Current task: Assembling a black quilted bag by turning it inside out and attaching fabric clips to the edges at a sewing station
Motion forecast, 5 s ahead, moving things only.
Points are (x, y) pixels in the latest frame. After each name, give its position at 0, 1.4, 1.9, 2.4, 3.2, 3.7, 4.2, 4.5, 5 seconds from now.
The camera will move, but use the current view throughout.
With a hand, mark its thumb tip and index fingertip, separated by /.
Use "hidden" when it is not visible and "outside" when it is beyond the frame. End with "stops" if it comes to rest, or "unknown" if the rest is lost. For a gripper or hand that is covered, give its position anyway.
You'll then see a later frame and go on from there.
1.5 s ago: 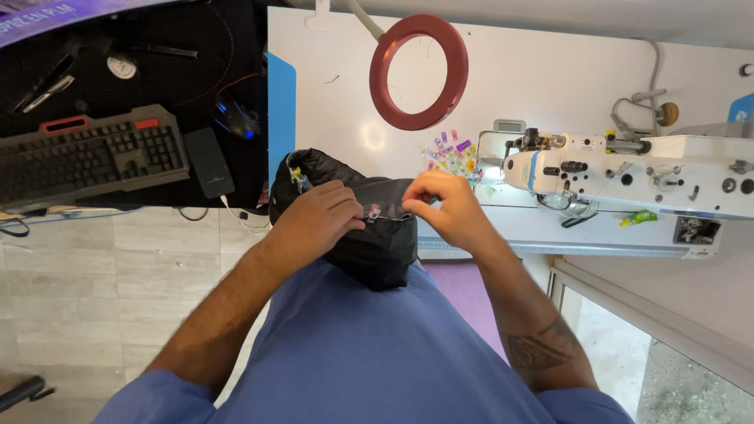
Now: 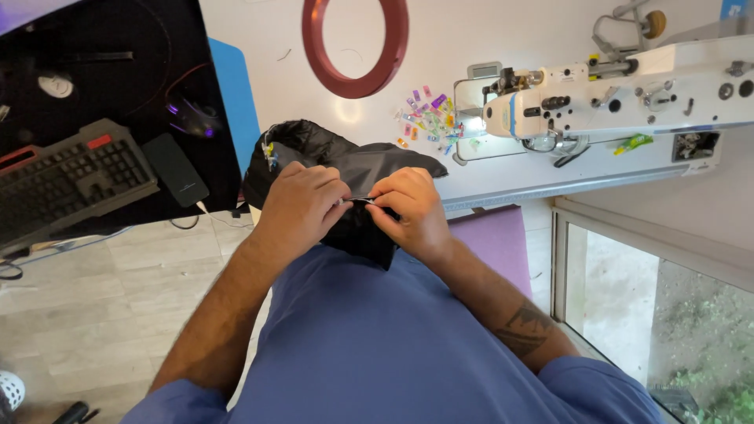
black quilted bag: (348, 188) (330, 190) (317, 189) (322, 202) (296, 176) (317, 185) (311, 188) stops
left hand: (348, 199)/(338, 199) (362, 199)/(340, 198) (362, 205)/(346, 201) (245, 150)/(270, 127) (355, 197)/(366, 186) (333, 188)/(328, 187) (346, 201)/(344, 198) (341, 183)/(345, 187) (347, 185)/(350, 188)
right hand: (367, 200)/(380, 206) (412, 188)/(407, 186) (359, 209)/(356, 196) (360, 200)/(363, 195) (365, 203)/(364, 184) (357, 195)/(358, 196) (358, 198)/(357, 199) (357, 201)/(360, 200) (366, 202)/(365, 198)

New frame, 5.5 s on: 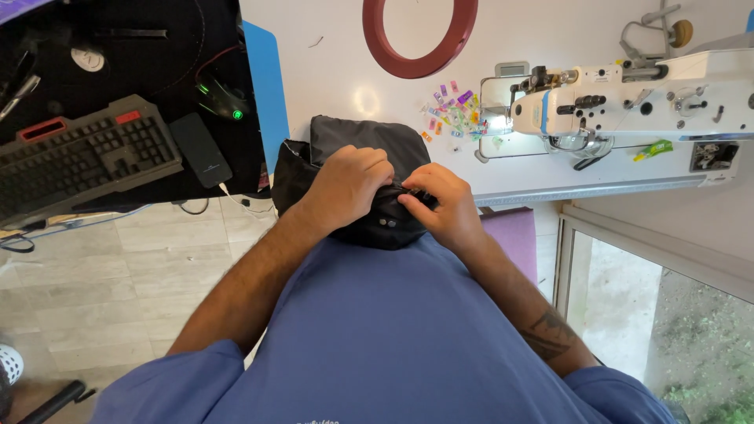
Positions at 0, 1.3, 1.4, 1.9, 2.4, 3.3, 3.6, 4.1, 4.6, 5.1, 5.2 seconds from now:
black quilted bag: (356, 179) (364, 173) (364, 173) (368, 171) (371, 167) (361, 168) (356, 169) (351, 171) (350, 172) (353, 176) (353, 179)
small green fabric clip: (496, 141) (496, 141) (496, 141) (496, 141) (496, 141) (438, 167) (411, 177) (399, 180) (397, 184) hidden hidden
left hand: (393, 173)/(375, 184) (385, 176)/(370, 175) (386, 173)/(374, 175) (385, 173)/(382, 176) (384, 173)/(377, 179) (390, 176)/(382, 184) (392, 180)/(387, 188) (390, 181)/(386, 190) (392, 183)/(386, 188) (355, 185)/(339, 181) (351, 175)/(340, 177)
right hand: (401, 193)/(405, 186) (399, 179)/(405, 181) (399, 179)/(406, 181) (405, 180)/(410, 184) (492, 156)/(498, 149) (443, 167)/(443, 160) (419, 177)/(421, 158) (401, 188)/(401, 172) (396, 197)/(397, 180) (392, 179)/(398, 176) (393, 181)/(398, 177)

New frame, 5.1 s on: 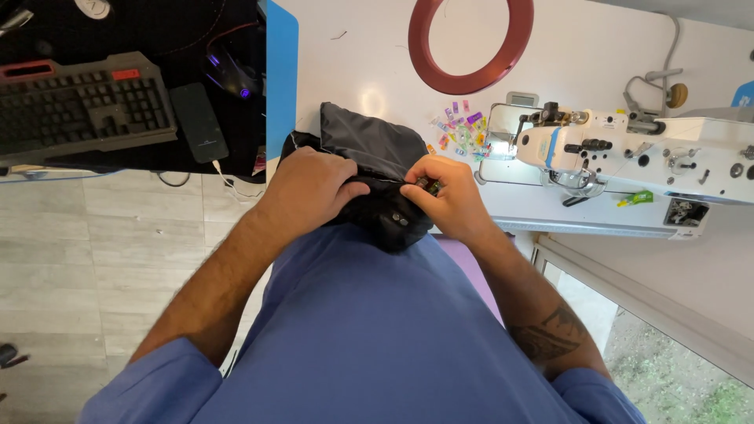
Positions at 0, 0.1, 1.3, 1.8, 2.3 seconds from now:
black quilted bag: (363, 177) (363, 179) (359, 160) (356, 149) (354, 147)
left hand: (364, 186)/(347, 179) (362, 175)/(350, 175) (390, 164)/(378, 178) (383, 161)/(367, 177) (389, 157)/(375, 175)
right hand: (402, 186)/(408, 184) (403, 188)/(408, 186) (435, 178)/(435, 176) (490, 152)/(495, 144) (490, 150)/(492, 144)

